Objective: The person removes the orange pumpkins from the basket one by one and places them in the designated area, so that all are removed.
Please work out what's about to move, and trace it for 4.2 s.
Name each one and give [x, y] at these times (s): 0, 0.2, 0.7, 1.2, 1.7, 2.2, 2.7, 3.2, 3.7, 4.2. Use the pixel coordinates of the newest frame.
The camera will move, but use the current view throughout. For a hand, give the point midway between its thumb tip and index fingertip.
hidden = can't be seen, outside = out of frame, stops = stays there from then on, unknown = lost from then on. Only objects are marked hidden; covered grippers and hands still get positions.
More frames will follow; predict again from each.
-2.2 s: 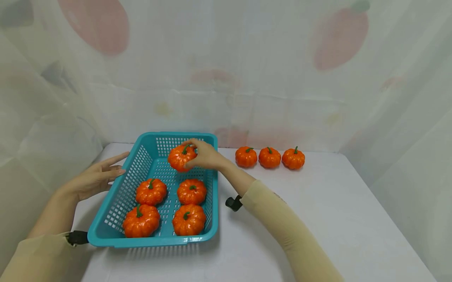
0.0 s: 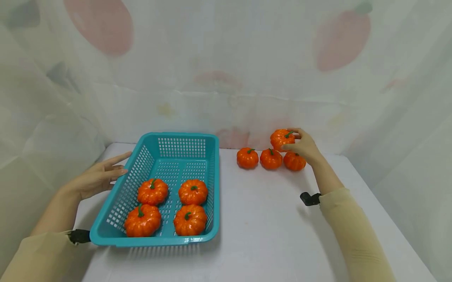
small orange pumpkin: [282, 140] [292, 139] [315, 144] [320, 158] [318, 163] stops
right hand: [281, 137] [291, 137] [314, 140] [321, 154] [319, 159] [319, 160] [326, 152] [313, 136] [270, 134] [225, 150]

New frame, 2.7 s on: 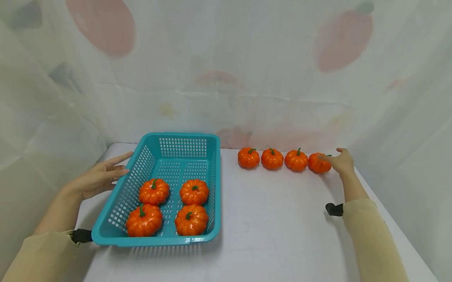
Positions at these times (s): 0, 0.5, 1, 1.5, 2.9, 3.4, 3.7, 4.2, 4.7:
small orange pumpkin: [194, 193] [194, 193] [194, 193] [194, 193] [194, 193] [194, 193] [194, 192] [191, 189] [188, 180]
right hand: [327, 152] [314, 136] [271, 134] [226, 150] [176, 184] [181, 194] [182, 195] [178, 189] [178, 177]

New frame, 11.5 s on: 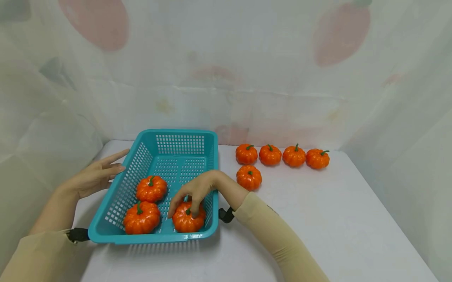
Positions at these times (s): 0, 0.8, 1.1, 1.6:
small orange pumpkin: [189, 217] [183, 212] [183, 198] [199, 177]
right hand: [175, 219] [167, 209] [169, 192] [187, 168]

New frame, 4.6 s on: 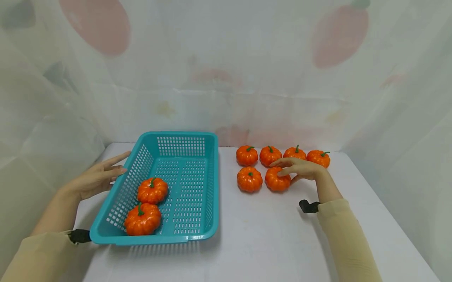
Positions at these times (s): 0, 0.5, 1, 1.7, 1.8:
right hand: [271, 171] [274, 168] [266, 155] [216, 135] [204, 133]

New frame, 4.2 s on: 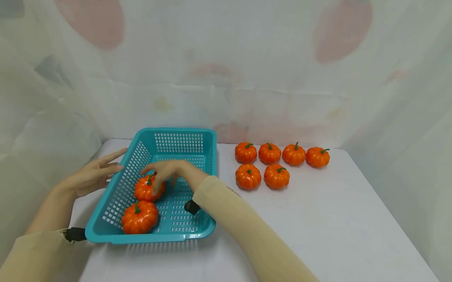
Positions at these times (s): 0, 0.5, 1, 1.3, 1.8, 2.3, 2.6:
small orange pumpkin: [150, 189] [150, 189] [151, 184] [148, 180] [143, 170] [156, 157] [175, 149]
right hand: [139, 185] [141, 188] [142, 184] [139, 180] [136, 170] [150, 157] [169, 149]

